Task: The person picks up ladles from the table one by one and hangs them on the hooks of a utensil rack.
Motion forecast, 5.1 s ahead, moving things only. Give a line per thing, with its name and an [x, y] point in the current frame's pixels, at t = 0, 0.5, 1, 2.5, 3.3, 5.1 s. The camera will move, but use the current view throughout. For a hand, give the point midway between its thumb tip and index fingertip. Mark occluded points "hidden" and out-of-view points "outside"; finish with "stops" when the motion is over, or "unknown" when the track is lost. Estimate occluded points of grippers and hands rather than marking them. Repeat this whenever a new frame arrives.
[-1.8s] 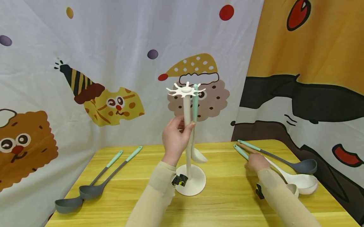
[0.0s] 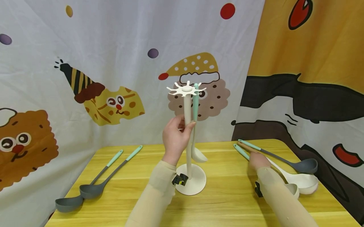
white ladle with mint green handle: [246, 156] [246, 157] hidden [230, 150] [230, 144] [226, 136]

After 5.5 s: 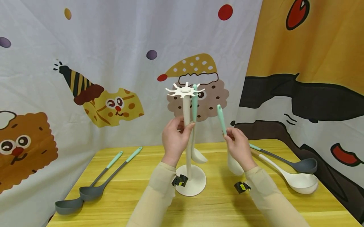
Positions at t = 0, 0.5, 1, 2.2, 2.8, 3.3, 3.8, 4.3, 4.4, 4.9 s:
white ladle with mint green handle: [225, 134] [223, 129] [222, 126] [217, 123] [214, 123] [210, 124] [207, 126] [205, 127] [203, 128] [201, 129]
right hand: [226, 134] [224, 129] [223, 126] [217, 124] [213, 123] [209, 125] [206, 126] [203, 126] [203, 127] [200, 129]

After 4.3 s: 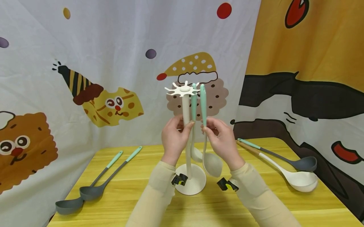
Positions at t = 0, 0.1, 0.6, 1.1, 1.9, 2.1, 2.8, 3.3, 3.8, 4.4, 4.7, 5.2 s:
right hand: [203, 125] [202, 126] [200, 128] [199, 127] [199, 128] [200, 129] [200, 131] [201, 134] [202, 136] [205, 139] [207, 141] unknown

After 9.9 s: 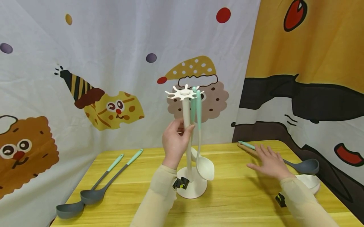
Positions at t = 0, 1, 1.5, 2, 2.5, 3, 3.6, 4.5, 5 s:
white ladle with wooden handle: [303, 180] [303, 180] [303, 180] [303, 180] [303, 180] [268, 161] [269, 162] [268, 163] [266, 164]
right hand: [253, 156] [262, 157] [267, 160] [270, 161] [272, 165] [272, 168] stops

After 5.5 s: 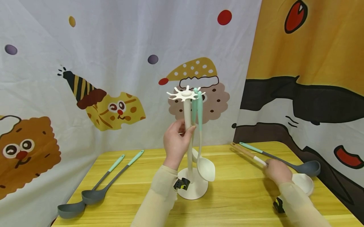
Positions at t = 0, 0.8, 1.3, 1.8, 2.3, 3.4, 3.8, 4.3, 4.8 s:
white ladle with wooden handle: [264, 164] [257, 160] [254, 160] [251, 158] [247, 152] [242, 145] [240, 143] [237, 141] [233, 140]
right hand: [267, 167] [258, 164] [255, 162] [251, 160] [247, 154] [241, 147] [238, 146] [234, 146] [230, 145]

